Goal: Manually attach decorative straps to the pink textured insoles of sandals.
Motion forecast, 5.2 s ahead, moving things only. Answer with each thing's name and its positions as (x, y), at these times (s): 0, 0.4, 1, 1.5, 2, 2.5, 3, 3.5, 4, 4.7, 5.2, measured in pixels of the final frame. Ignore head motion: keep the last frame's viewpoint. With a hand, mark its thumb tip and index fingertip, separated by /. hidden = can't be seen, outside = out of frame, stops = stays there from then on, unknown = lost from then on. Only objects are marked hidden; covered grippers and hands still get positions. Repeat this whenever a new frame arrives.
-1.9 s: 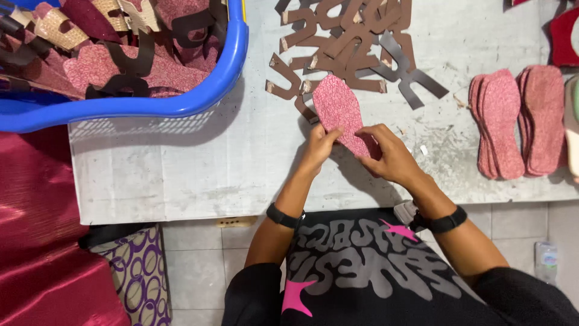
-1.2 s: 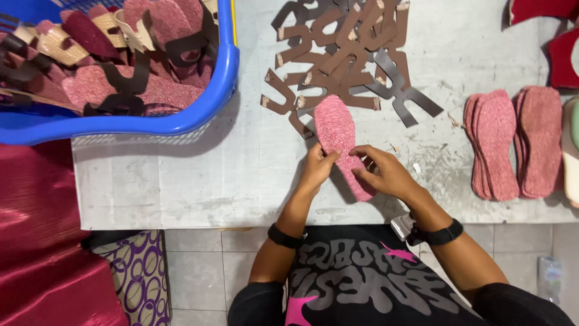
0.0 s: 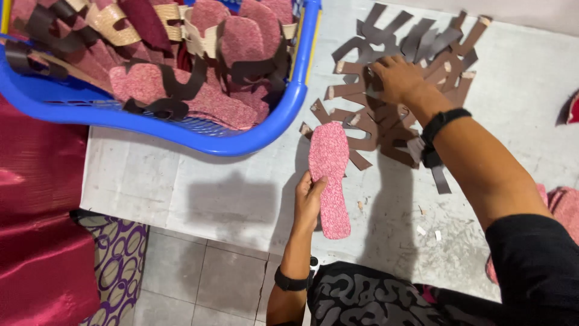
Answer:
pink textured insole: (330, 179) (326, 178) (328, 180) (329, 179) (329, 177) (330, 167) (330, 165) (340, 168) (349, 177) (360, 198) (351, 203)
dark brown H-shaped strap: hidden (379, 81) (378, 95) (386, 96) (384, 126) (389, 127) stops
dark brown H-shaped strap: hidden hidden hidden (405, 57) (405, 57) (405, 57) (388, 44) outside (448, 114) (423, 127) (392, 101)
left hand: (326, 176)/(327, 167) (321, 177)/(323, 169) (322, 178)/(325, 168) (324, 177)/(327, 166) (324, 174)/(328, 164) (325, 166)/(326, 157) (325, 162)/(326, 153) (334, 165)/(339, 156) (344, 174)/(347, 161) (357, 195)/(361, 179) (349, 200)/(348, 185)
right hand: (379, 94)/(372, 63) (383, 92)/(384, 67) (410, 89)/(409, 82) (431, 66)/(432, 57) (412, 124)/(411, 124) (395, 64)/(387, 44) (385, 50)/(376, 27) (430, 4)/outside (436, 82)/(431, 88) (451, 142)/(450, 134) (455, 94)/(464, 97)

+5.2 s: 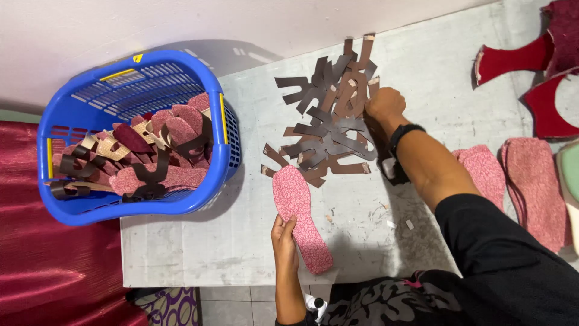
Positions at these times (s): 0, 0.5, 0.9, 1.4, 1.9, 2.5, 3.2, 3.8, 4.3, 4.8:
pink textured insole: (299, 219) (315, 199) (314, 203) (315, 205) (312, 211) (307, 216) (315, 216) (321, 236) (302, 241) (297, 236)
dark brown H-shaped strap: (380, 152) (380, 152) (380, 152) (380, 152) (380, 152) (375, 150) (382, 190) (325, 222) (307, 232) (301, 224)
dark brown H-shaped strap: (373, 91) (368, 106) (388, 86) (369, 126) (368, 125) (363, 131) stops
left hand: (295, 216)/(294, 205) (309, 198)/(308, 186) (308, 203)/(309, 193) (311, 206)/(311, 193) (306, 212)/(306, 199) (299, 215)/(300, 205) (308, 214)/(311, 199) (316, 226)/(322, 224) (293, 225)/(303, 228) (285, 222)/(297, 220)
right hand: (369, 103)/(380, 102) (368, 105)/(376, 103) (395, 78)/(404, 76) (371, 138)/(370, 130) (370, 140)/(372, 129) (378, 159)/(385, 151) (392, 196)/(389, 196) (329, 227)/(328, 219) (354, 234)/(349, 222) (357, 228)/(357, 218)

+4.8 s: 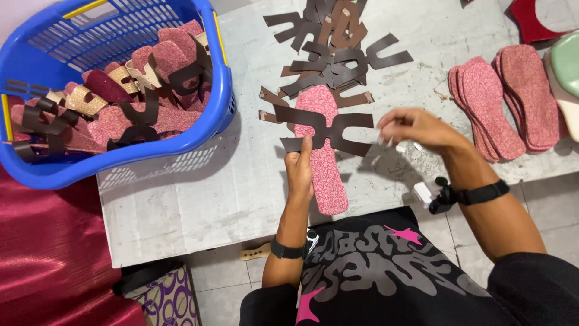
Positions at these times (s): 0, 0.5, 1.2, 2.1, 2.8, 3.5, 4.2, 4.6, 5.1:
pink textured insole: (321, 152) (325, 151) (373, 141) (423, 142) (437, 136) (439, 139) (439, 151) (436, 154) (434, 154)
dark brown H-shaped strap: (327, 132) (331, 129) (375, 120) (434, 110) (438, 106) (440, 113) (442, 129) (436, 130) (433, 130)
left hand: (308, 137)/(319, 136) (310, 137)/(321, 136) (358, 130)/(362, 127) (429, 141)/(421, 130) (415, 143)/(391, 128) (411, 118)/(396, 99) (421, 122)/(413, 113) (418, 126)/(411, 115) (417, 129)/(415, 118)
right hand: (383, 133)/(380, 127) (372, 143)/(372, 146) (442, 93)/(445, 78) (447, 104)/(444, 100) (454, 100)/(455, 100) (453, 107)/(453, 103) (452, 121)/(453, 118) (448, 121)/(449, 120) (444, 122)/(446, 121)

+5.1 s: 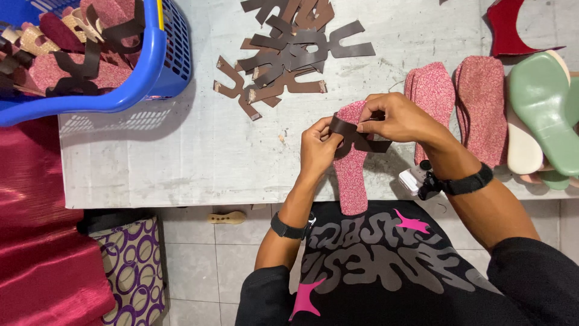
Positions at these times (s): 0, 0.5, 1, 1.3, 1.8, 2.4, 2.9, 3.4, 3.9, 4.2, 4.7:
pink textured insole: (350, 160) (345, 158) (308, 146) (269, 137) (231, 149) (232, 157) (247, 165) (268, 173) (258, 174) (258, 168) (269, 165)
dark brown H-shaped strap: (355, 136) (349, 135) (312, 130) (273, 132) (239, 148) (240, 152) (261, 156) (289, 167) (281, 171) (282, 157) (288, 153)
left hand: (343, 133)/(344, 121) (334, 128)/(334, 124) (298, 120)/(296, 119) (265, 124)/(264, 119) (228, 133)/(229, 127) (229, 136)/(230, 132) (256, 136)/(257, 131) (285, 146)/(290, 141) (279, 153)/(283, 150) (262, 145)/(274, 131) (260, 159)/(255, 135)
right hand: (360, 130)/(363, 129) (356, 126)/(357, 119) (322, 101)/(330, 87) (287, 108)/(287, 90) (251, 121)/(242, 117) (253, 126)/(247, 125) (265, 138)/(262, 136) (291, 154)/(293, 153) (287, 160)/(291, 159) (292, 149)/(294, 150) (305, 136)/(305, 136)

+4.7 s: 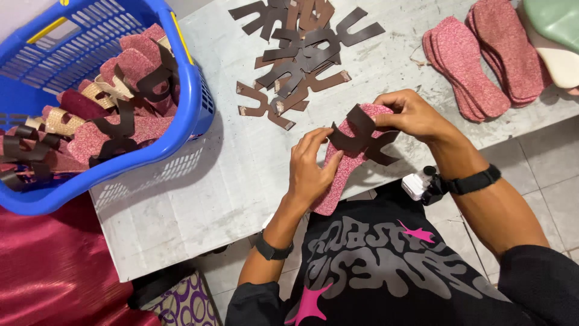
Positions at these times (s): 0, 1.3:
pink textured insole: (346, 160) (410, 138)
dark brown H-shaped strap: (364, 140) (420, 114)
left hand: (339, 155)/(330, 131) (397, 118)/(397, 113)
right hand: (372, 120)/(370, 121) (432, 89)/(430, 92)

